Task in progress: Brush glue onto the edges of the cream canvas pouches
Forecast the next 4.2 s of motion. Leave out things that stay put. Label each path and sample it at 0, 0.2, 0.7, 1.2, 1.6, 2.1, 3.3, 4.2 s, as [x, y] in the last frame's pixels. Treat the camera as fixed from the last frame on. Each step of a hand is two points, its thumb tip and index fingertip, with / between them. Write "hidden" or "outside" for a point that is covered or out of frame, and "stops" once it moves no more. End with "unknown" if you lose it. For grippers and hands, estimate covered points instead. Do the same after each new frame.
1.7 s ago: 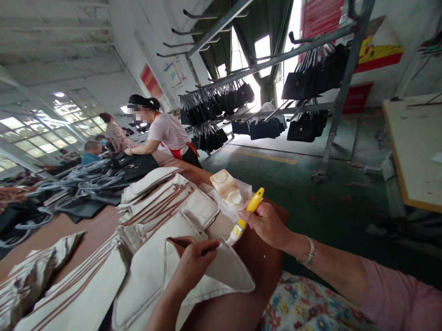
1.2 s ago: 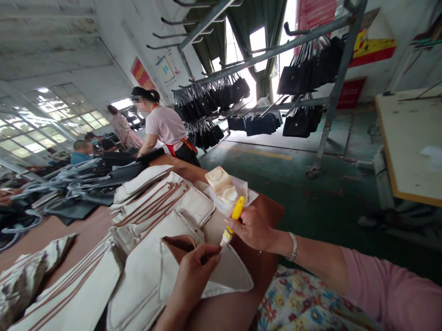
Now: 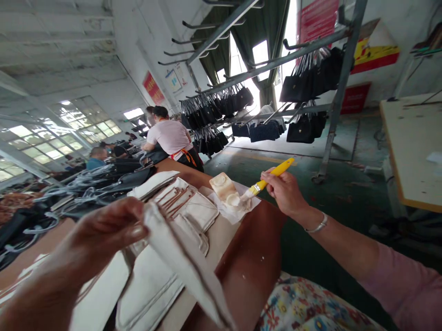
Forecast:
yellow-handled glue brush: [267, 179] [247, 183] [236, 194] [249, 195] [247, 219] [248, 214] [240, 230] [252, 220]
cream canvas pouch: [211, 277] [210, 278] [207, 281] [211, 279] [218, 289] [224, 295] outside hidden
cream canvas pouch: [148, 287] [148, 287] [148, 287] [148, 287] [148, 287] [148, 287] [148, 287] [167, 240]
right hand: [261, 174]/[262, 179] [243, 183]/[243, 187] [234, 198]/[233, 200] [246, 195]/[245, 197] [239, 216]/[242, 220] [243, 212]/[247, 220] [234, 223]/[245, 230] [249, 210]/[251, 214]

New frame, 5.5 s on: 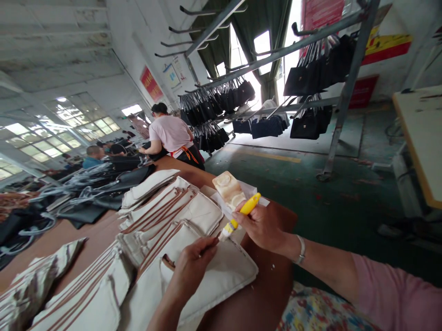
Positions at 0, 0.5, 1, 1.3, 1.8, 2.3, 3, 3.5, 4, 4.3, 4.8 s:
yellow-handled glue brush: [240, 216] [251, 203] [253, 220] [252, 232] [288, 170] [246, 193] [256, 203] [243, 233] [255, 217] [251, 247] [264, 287]
cream canvas pouch: [211, 274] [216, 278] [227, 287] [226, 290] [192, 230] [189, 285] [197, 302] [225, 324] [232, 328] outside outside
left hand: [217, 248]/[222, 242] [226, 264]/[226, 263] [230, 275]/[230, 276] [229, 276]/[228, 278] [142, 237]/[137, 231] unknown
right hand: [233, 213]/[237, 220] [242, 205]/[247, 213] [245, 216]/[250, 221] [245, 225]/[249, 230] [283, 167]/[282, 172] [242, 196]/[242, 198] [250, 207]/[248, 208] [238, 231]/[242, 235] [248, 217]/[252, 224] [247, 236]/[250, 243] [249, 289]/[259, 296]

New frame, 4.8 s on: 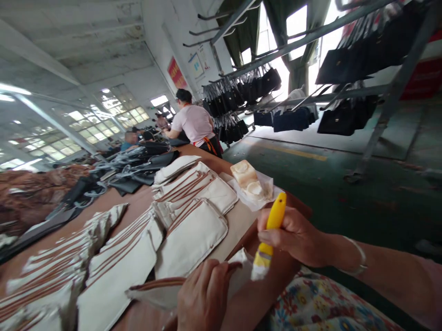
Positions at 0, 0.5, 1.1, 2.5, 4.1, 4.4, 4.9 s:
yellow-handled glue brush: [269, 235] [261, 223] [258, 210] [281, 186] [288, 226] [321, 169] [288, 174]
cream canvas pouch: [183, 296] [72, 324] hidden hidden hidden hidden hidden
cream canvas pouch: [192, 239] [192, 239] [193, 231] [258, 262] [246, 281] [249, 242] [225, 251]
left hand: [226, 273]/[226, 270] [91, 260]/[75, 279] [198, 210]/[196, 211] [249, 245]/[249, 240] [246, 287]/[251, 287] [207, 205]/[208, 204] [176, 228]/[178, 237]
right hand: [258, 234]/[265, 242] [257, 212]/[260, 221] [255, 201]/[257, 207] [276, 184]/[275, 189] [277, 229]/[284, 233] [324, 157]/[327, 166] [286, 170]/[285, 174]

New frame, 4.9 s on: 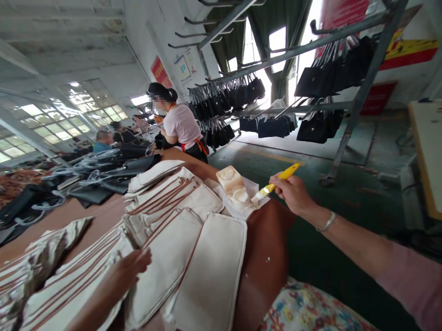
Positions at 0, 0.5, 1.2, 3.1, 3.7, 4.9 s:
yellow-handled glue brush: [274, 183] [248, 185] [253, 202] [264, 231] [249, 224] [258, 202]
cream canvas pouch: [209, 273] [220, 259] [233, 278] outside hidden hidden
cream canvas pouch: [166, 262] [166, 262] [166, 262] [166, 262] [172, 253] [232, 281]
left hand: [150, 251]/[152, 262] [209, 224]/[209, 234] [225, 250]/[226, 245] outside [175, 220]/[173, 222] [233, 260]/[234, 260]
right hand: [272, 179]/[271, 183] [243, 187]/[241, 189] [246, 199]/[249, 204] [258, 223]/[266, 231] [246, 213]/[250, 219] [252, 198]/[253, 205]

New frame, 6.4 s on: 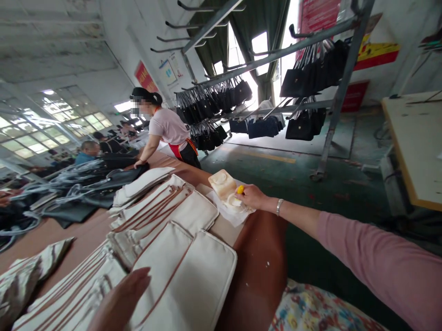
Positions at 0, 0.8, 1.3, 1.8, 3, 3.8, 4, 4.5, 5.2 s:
yellow-handled glue brush: [239, 191] [243, 208] [236, 225] [251, 217] [262, 248] [257, 221] [248, 205] [257, 206] [261, 218]
cream canvas pouch: [195, 283] [204, 292] [226, 313] [222, 319] hidden hidden hidden hidden hidden
cream canvas pouch: [159, 262] [159, 262] [159, 262] [159, 262] [159, 262] [171, 274] [195, 281] [228, 298] [238, 313]
left hand: [154, 274]/[153, 273] [207, 254]/[207, 253] [219, 276]/[218, 272] [218, 290]/[221, 283] unknown
right hand: [236, 195]/[236, 196] [241, 200]/[242, 208] [232, 222]/[236, 231] [244, 215]/[245, 218] [255, 238]/[257, 242] [253, 212]/[255, 217] [246, 197]/[248, 201] [249, 202]/[254, 214] [251, 210]/[255, 220]

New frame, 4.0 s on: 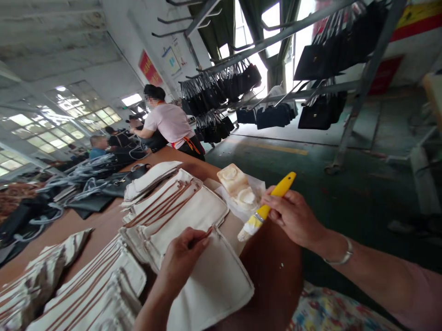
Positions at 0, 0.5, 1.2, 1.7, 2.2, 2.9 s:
yellow-handled glue brush: [267, 207] [281, 211] [287, 228] [294, 182] [251, 184] [265, 204]
cream canvas pouch: [207, 285] [245, 310] [254, 321] [213, 291] [205, 274] [211, 273]
left hand: [207, 238]/[208, 239] [241, 264]/[241, 264] [258, 298]/[253, 303] [186, 275]/[181, 271] unknown
right hand: [265, 199]/[265, 202] [271, 208]/[277, 221] [275, 219]/[280, 229] [289, 176]/[285, 184] [247, 189]/[249, 192] [261, 206]/[259, 207]

